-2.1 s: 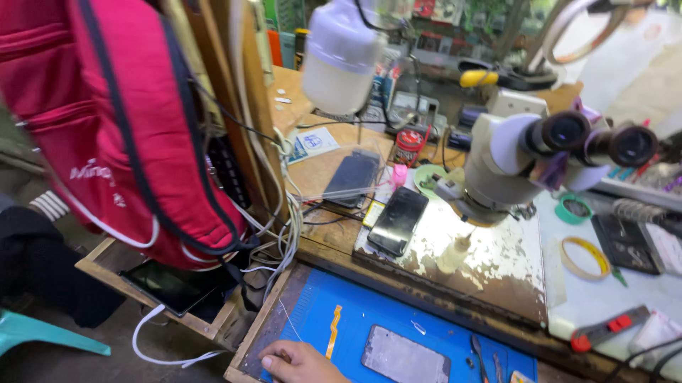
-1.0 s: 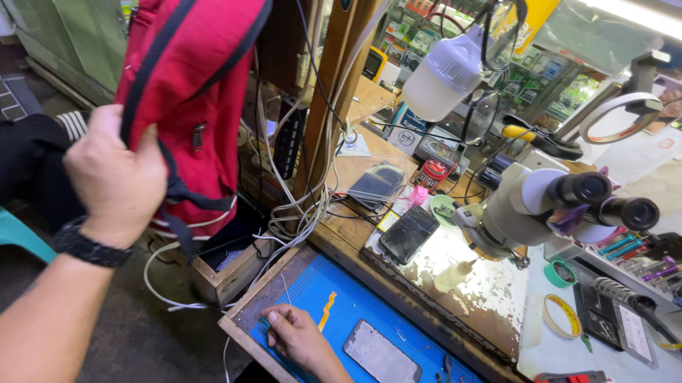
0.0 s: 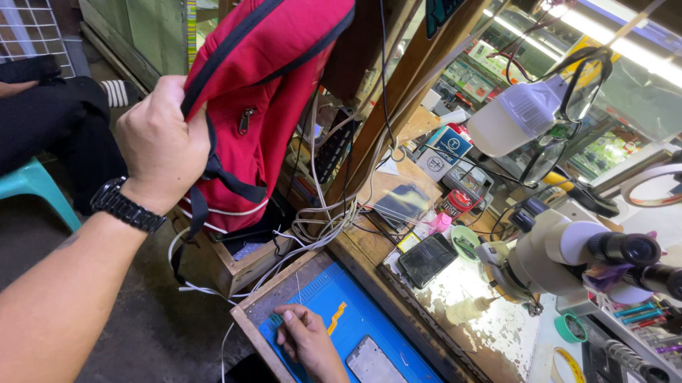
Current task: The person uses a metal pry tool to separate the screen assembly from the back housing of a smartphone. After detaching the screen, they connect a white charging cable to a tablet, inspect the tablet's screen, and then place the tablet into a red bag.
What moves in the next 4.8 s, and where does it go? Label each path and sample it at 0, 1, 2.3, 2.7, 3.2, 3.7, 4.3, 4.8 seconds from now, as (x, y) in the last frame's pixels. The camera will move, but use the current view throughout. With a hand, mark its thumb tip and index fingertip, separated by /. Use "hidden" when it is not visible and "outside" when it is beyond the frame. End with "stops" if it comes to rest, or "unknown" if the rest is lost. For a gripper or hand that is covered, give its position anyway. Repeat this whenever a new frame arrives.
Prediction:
red backpack: (256, 106) (269, 97) (267, 101) (268, 101) (271, 102) (282, 105) stops
left hand: (203, 101)/(193, 93) (237, 137)/(227, 107) (238, 143)/(226, 114) (239, 143)/(228, 116) (246, 148)/(234, 121) (190, 147)/(171, 126) (219, 182)/(222, 170) (210, 183)/(206, 180)

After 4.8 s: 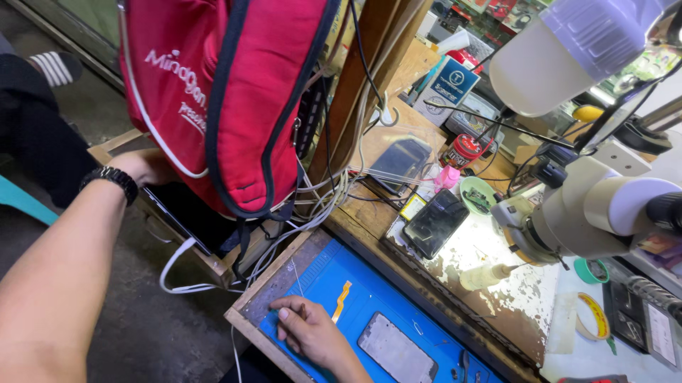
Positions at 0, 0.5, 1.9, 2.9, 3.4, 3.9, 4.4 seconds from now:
black tablet: (192, 216) (116, 239) outside outside outside stops
white charging cable: (163, 282) (167, 358) hidden outside outside outside outside
left hand: (185, 172)/(181, 168) (87, 238)/(89, 255) outside (200, 364)/(230, 345) (172, 375)/(216, 330) (175, 360)/(206, 324) (180, 359)/(207, 324)
right hand: (281, 312)/(270, 310) (282, 309)/(271, 307) outside/(328, 380) (357, 374)/(347, 353) (364, 369)/(354, 347) stops

